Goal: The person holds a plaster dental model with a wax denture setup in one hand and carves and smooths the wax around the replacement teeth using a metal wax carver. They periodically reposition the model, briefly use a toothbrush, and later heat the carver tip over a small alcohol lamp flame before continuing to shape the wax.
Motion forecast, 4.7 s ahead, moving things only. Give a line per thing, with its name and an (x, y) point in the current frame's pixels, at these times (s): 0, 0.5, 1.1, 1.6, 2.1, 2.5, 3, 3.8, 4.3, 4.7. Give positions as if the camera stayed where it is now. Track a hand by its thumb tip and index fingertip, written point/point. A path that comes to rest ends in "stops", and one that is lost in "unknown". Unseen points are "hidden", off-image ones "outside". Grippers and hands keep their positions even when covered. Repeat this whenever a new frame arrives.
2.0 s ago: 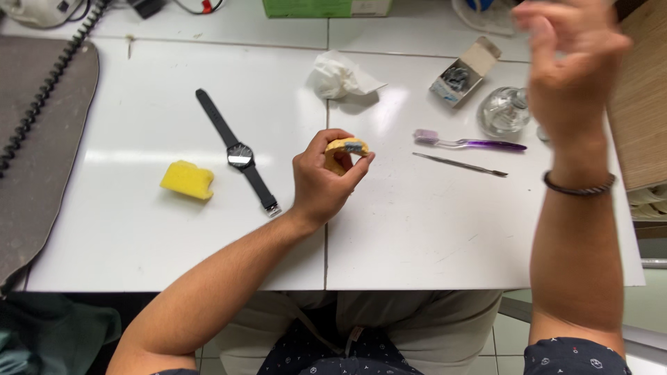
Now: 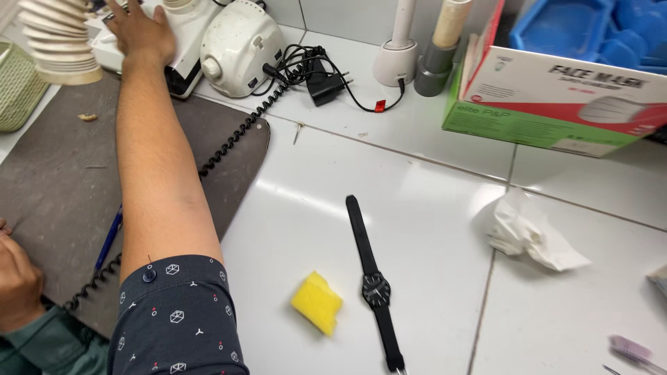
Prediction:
metal wax carver: (612, 370) (612, 370) (612, 370) (612, 370) (612, 370) (612, 370) (612, 370) outside outside outside
black lighter: hidden hidden (371, 229) outside outside outside outside outside stops
left hand: outside (124, 36)/(90, 22) (391, 273)/(400, 270) outside outside outside outside outside outside outside

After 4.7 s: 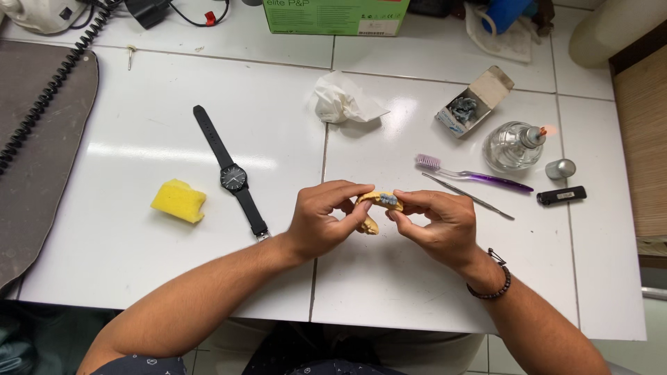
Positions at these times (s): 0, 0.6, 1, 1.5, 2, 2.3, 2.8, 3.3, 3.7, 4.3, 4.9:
yellow plaster dental model with blue wax teeth: (377, 205) (372, 213) (371, 213) (372, 215) (372, 237) (373, 241) (369, 226) (359, 210) (360, 213) (357, 207) (361, 205)
metal wax carver: (468, 196) (468, 196) (468, 196) (468, 196) (468, 196) (468, 196) (468, 196) (468, 196) (451, 192) (456, 181) (461, 166)
left hand: (369, 204)/(374, 188) (363, 209)/(368, 193) (364, 211)/(367, 195) (365, 212)/(369, 196) (360, 229)/(376, 223) (358, 234)/(377, 229) (354, 217)/(368, 210) (345, 202)/(357, 191) (344, 207)/(358, 193) (345, 203)/(357, 192) (352, 204)/(359, 189)
right hand: (395, 214)/(397, 192) (387, 219)/(389, 198) (386, 222)/(387, 201) (386, 224)/(384, 199) (378, 261)/(387, 233) (378, 269)/(387, 237) (404, 214)/(414, 189) (472, 191)/(473, 176) (456, 199)/(458, 195) (634, 143)/(617, 142) (447, 157)/(443, 146)

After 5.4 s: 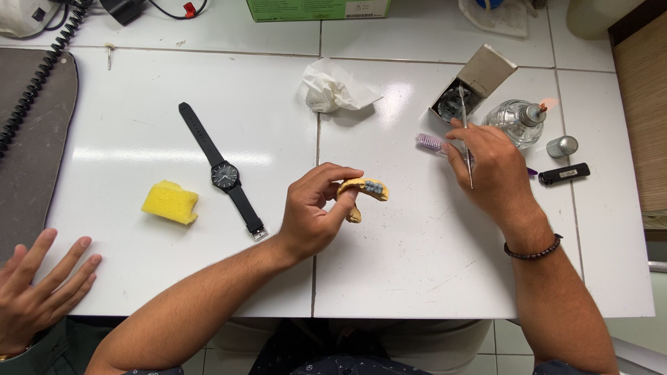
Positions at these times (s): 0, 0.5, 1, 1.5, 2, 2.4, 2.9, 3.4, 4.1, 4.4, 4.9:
yellow plaster dental model with blue wax teeth: (363, 192) (346, 195) (338, 203) (340, 230) (360, 223) (379, 217) (156, 188) (176, 191) (328, 173) (341, 189) (338, 179)
metal wax carver: (466, 139) (478, 143) (464, 155) (466, 159) (476, 209) (486, 211) (571, 198) (589, 177) (654, 124) (650, 120) (654, 118)
purple toothbrush: (442, 149) (442, 149) (456, 147) (449, 152) (494, 194) (486, 197) (172, 115) (49, 155) hidden hidden hidden
small open cardboard box of carving wax: (467, 92) (465, 107) (468, 102) stops
left hand: (351, 193)/(362, 179) (329, 191)/(352, 186) (326, 174)/(346, 183) (356, 183)/(368, 175) (428, 217)/(454, 190) (416, 215)/(404, 183) (130, 136)/(130, 135) (155, 135)/(158, 140) (359, 187)/(339, 166) (373, 202)/(353, 182) (370, 191)/(352, 171)
right hand: (447, 148)/(452, 139) (453, 152)/(461, 145) (455, 159)/(460, 161) (452, 155)/(458, 162) (434, 203)/(447, 200) (439, 203)/(449, 202) (478, 176)/(494, 179) (523, 148)/(525, 137) outside/(604, 116) (663, 105)/(601, 113) outside/(612, 119)

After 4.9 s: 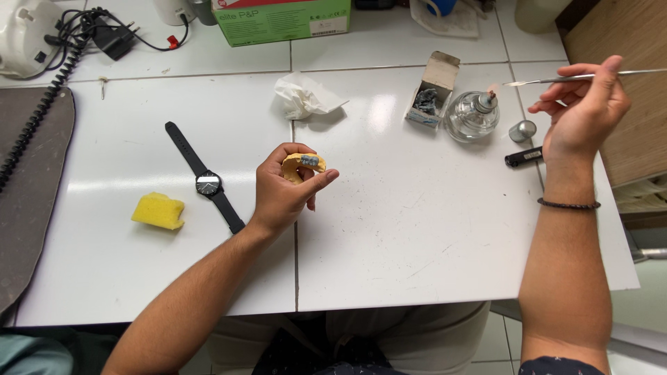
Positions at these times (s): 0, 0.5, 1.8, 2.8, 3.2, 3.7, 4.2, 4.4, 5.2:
yellow plaster dental model with blue wax teeth: (303, 165) (298, 162) (294, 167) (311, 172) (308, 175) (314, 181) (321, 189) (326, 192) (331, 183)
metal wax carver: (586, 77) (572, 84) (568, 87) (558, 86) (567, 87) stops
left hand: (334, 173)/(317, 157) (330, 169)/(312, 155) (326, 174)/(310, 162) (343, 180)/(322, 163) (336, 182)/(312, 166) (339, 193)/(311, 166) (346, 202)/(317, 175) (349, 204)/(321, 179) (346, 192)/(337, 166)
right hand: (611, 74)/(561, 90) (594, 79)/(554, 94) (580, 76)/(549, 94) (577, 87)/(550, 94) (581, 84)/(553, 97) stops

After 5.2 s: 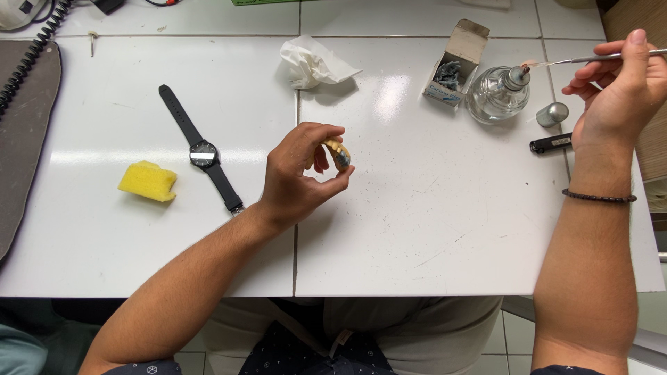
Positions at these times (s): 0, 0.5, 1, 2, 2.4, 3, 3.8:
metal wax carver: (610, 57) (610, 56) (603, 56) (591, 62) (613, 60) (562, 77) (487, 90)
left hand: (351, 165)/(343, 133) (352, 168)/(339, 111) (358, 175)/(345, 121) stops
right hand: (633, 52)/(594, 68) (632, 52)/(593, 67) (614, 49)/(581, 65) (585, 63)/(550, 69) (625, 57)/(580, 72) (535, 67)/(521, 71) (460, 79)/(457, 78)

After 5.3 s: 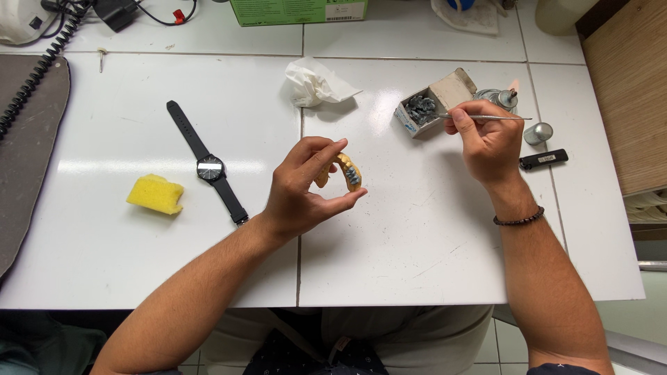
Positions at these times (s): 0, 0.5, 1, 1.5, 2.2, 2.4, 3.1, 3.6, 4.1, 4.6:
yellow plaster dental model with blue wax teeth: (343, 170) (343, 168) (349, 174) (371, 194) (380, 215) (382, 218) (382, 218) (382, 219) (382, 219) (382, 209)
metal wax carver: (479, 117) (485, 117) (468, 157) (465, 204) (473, 218) (471, 220) (473, 225) (470, 225) (468, 225) (511, 199)
left hand: (363, 193)/(349, 143) (363, 191)/(348, 140) (368, 194)/(353, 155) (368, 223)/(382, 174) (371, 253)/(391, 197) (372, 254)/(392, 197) (373, 253)/(391, 196) (373, 254)/(392, 196) (373, 253)/(391, 198) (377, 235)/(385, 185)
right hand: (457, 108)/(451, 114) (460, 108)/(454, 114) (449, 149)/(447, 149) (414, 201)/(431, 203) (421, 215)/(438, 215) (420, 219)/(437, 218) (419, 220)/(434, 221) (417, 221)/(434, 222) (417, 221)/(434, 223) (476, 182)/(489, 183)

